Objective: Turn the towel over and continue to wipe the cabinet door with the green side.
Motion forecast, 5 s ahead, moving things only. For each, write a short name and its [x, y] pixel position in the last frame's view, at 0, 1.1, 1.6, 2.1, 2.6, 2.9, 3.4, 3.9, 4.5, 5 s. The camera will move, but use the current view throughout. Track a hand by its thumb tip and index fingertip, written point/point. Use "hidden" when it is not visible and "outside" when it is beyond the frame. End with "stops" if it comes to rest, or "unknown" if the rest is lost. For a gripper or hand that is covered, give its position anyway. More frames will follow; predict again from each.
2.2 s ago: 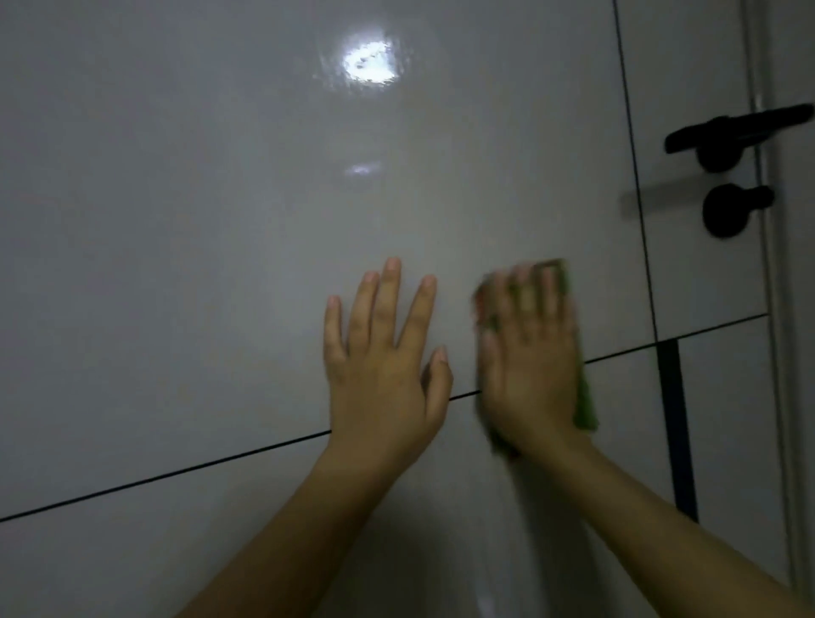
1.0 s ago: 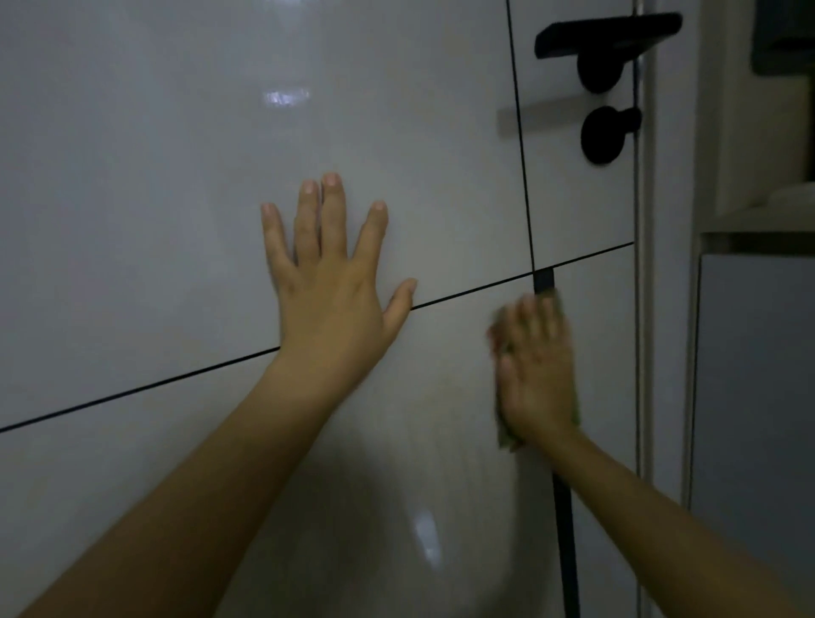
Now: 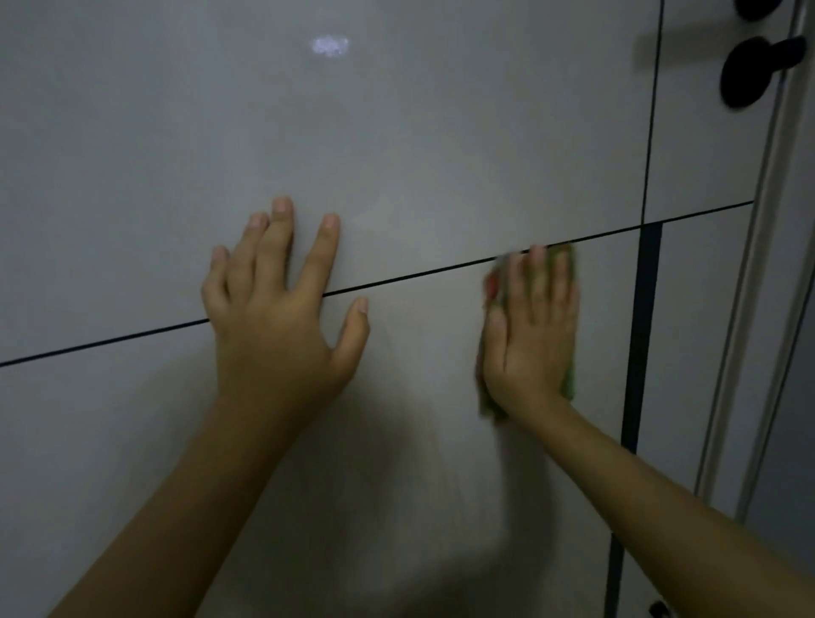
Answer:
green and red towel: [528, 329] [301, 279] [146, 270] [16, 354] outside [110, 541] [151, 587] [89, 565] [219, 583] [309, 552]
left hand: [355, 292]/[321, 216] [62, 382]/[19, 322] [15, 423]/outside outside outside outside outside outside outside [138, 589]/[91, 546]
right hand: [498, 298]/[522, 244] [237, 276]/[223, 201] [75, 284]/[15, 207] outside outside [99, 578]/[14, 577] [138, 615]/[68, 607] outside outside [290, 590]/[233, 584]

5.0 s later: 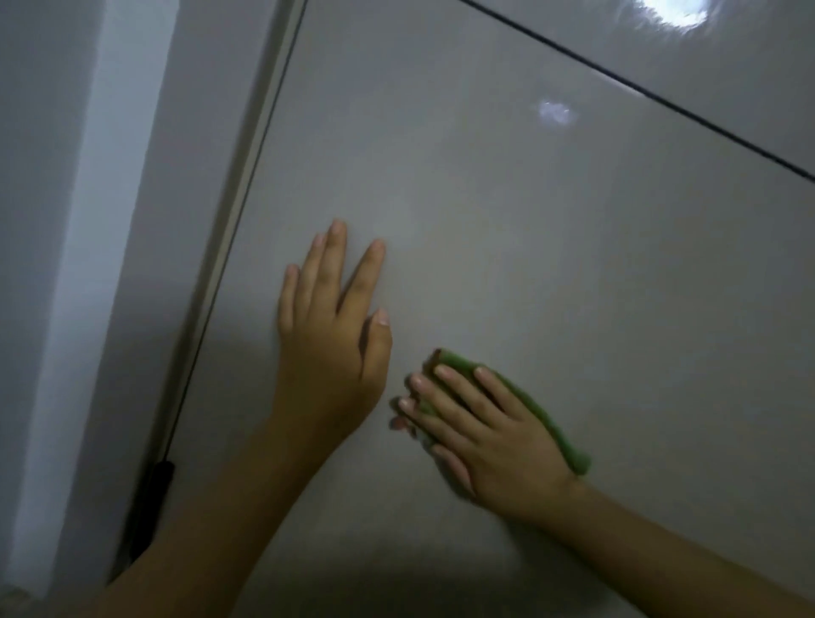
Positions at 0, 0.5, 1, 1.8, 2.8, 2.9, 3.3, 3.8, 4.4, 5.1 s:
green and red towel: [490, 414] [532, 420] [465, 342] [709, 384] outside [791, 547] outside outside outside outside
left hand: [374, 307]/[369, 241] [435, 324]/[424, 258] [378, 310]/[332, 243] [501, 388]/[501, 319] [753, 443]/[778, 386] [767, 466]/[783, 408] [810, 521]/outside outside outside [738, 575]/[766, 518]
right hand: [434, 437]/[405, 386] [470, 436]/[447, 385] [406, 360]/[384, 304] [665, 344]/[713, 291] outside [740, 506]/[796, 472] outside outside outside outside

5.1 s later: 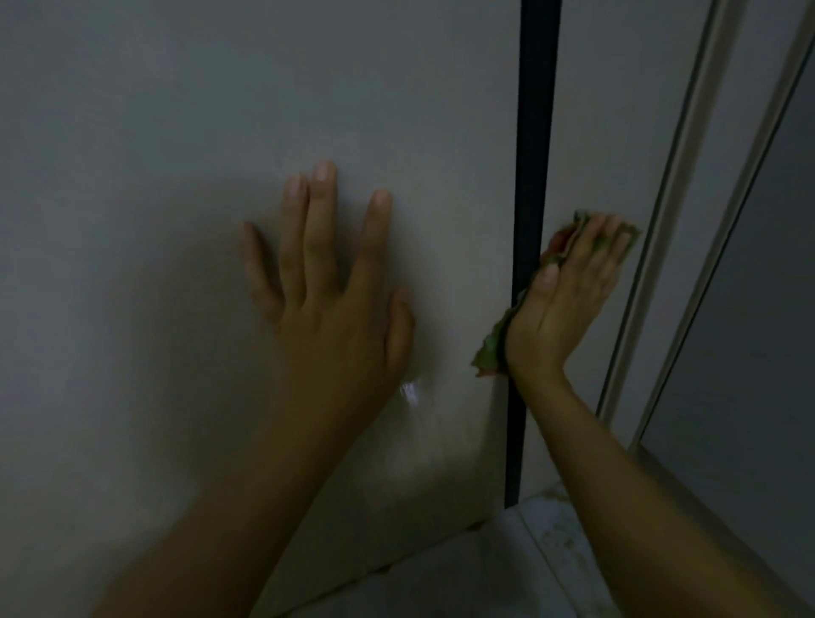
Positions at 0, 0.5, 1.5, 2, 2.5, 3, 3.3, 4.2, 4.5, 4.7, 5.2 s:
green and red towel: [554, 291] [555, 330] [295, 265] [273, 337] [251, 443] [206, 488] outside [24, 536] outside outside outside
left hand: [389, 277]/[366, 191] [452, 301]/[429, 222] [168, 395]/[112, 318] [98, 438]/[36, 364] [10, 471]/outside outside outside outside outside outside outside
right hand: [566, 257]/[605, 226] [574, 297]/[612, 273] [244, 275]/[203, 198] [234, 334]/[195, 273] [226, 445]/[154, 427] [194, 500]/[102, 506] outside [41, 552]/outside outside outside outside

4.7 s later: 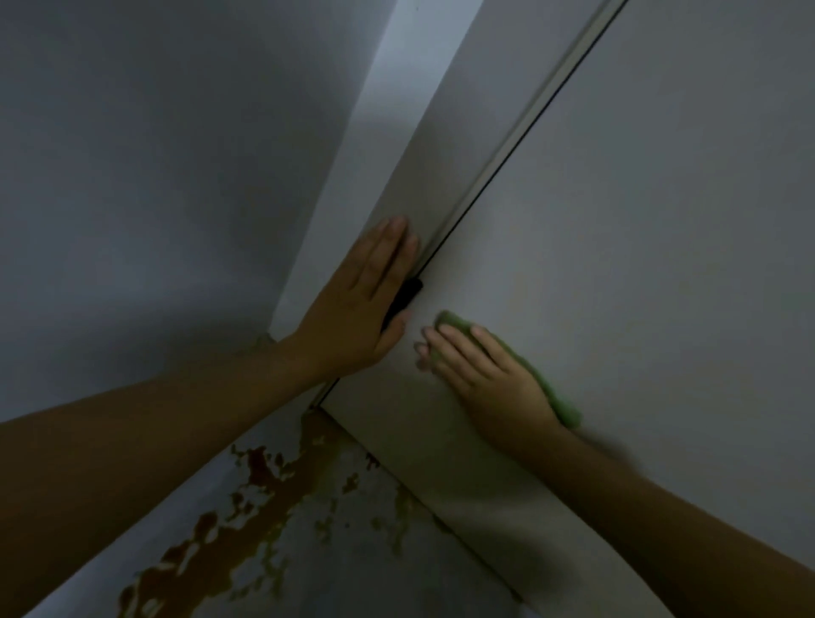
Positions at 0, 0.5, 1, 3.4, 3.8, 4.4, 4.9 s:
green and red towel: [499, 370] [481, 349] [452, 392] hidden [536, 568] [555, 587] [521, 530]
left hand: [412, 298]/[405, 233] [401, 312]/[387, 245] [408, 329]/[390, 263] [458, 429]/[421, 354] [475, 452]/[436, 379] [512, 475]/[456, 409] [507, 466]/[464, 397]
right hand: [460, 384]/[421, 341] [435, 362]/[412, 318] [392, 406]/[368, 370] unknown

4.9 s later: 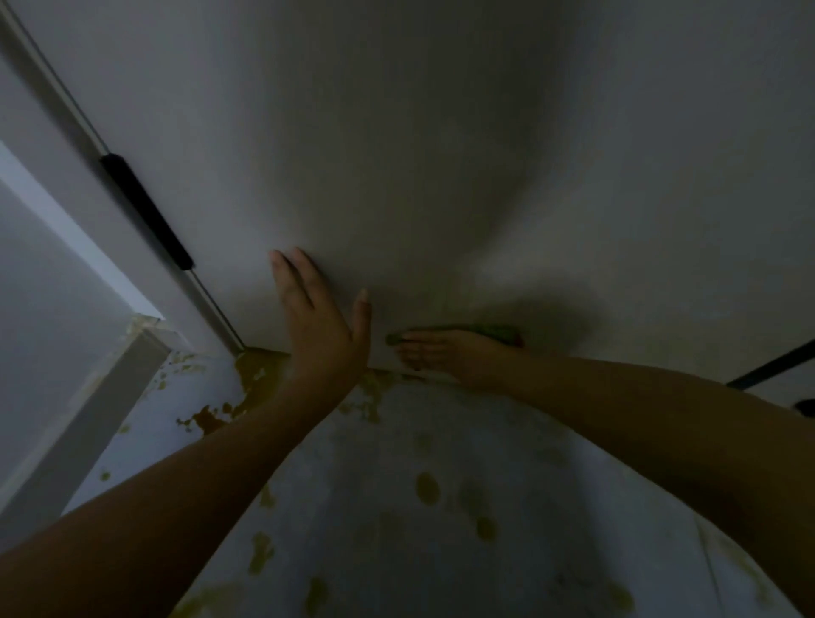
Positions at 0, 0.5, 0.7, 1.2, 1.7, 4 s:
green and red towel: [465, 339] [545, 326] [472, 317] [500, 288] [553, 208] [596, 359]
left hand: [365, 288]/[291, 250] [368, 283]/[293, 250] [355, 290]/[294, 250] [355, 289]/[295, 251] [374, 273]/[297, 248] [524, 317]/[425, 299]
right hand: [431, 382]/[398, 372] [523, 350]/[480, 333] [440, 353]/[396, 332] [461, 294]/[425, 267] [501, 225]/[470, 169] [570, 379]/[537, 343]

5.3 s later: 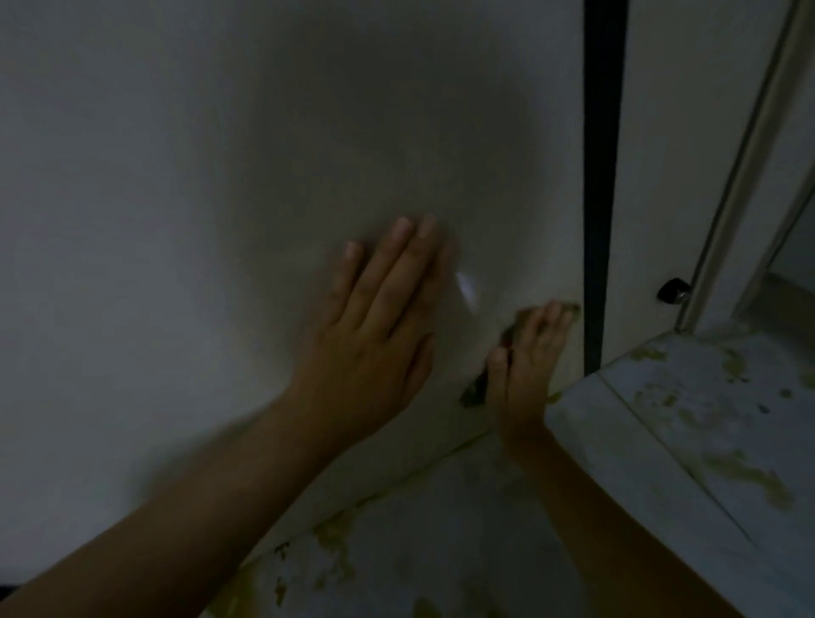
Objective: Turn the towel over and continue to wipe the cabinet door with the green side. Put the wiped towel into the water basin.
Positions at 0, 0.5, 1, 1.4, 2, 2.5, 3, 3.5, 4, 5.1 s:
green and red towel: [512, 350] [530, 341] [545, 333] [481, 403] [586, 305] [562, 355] [567, 323] [526, 362] [395, 498] hidden

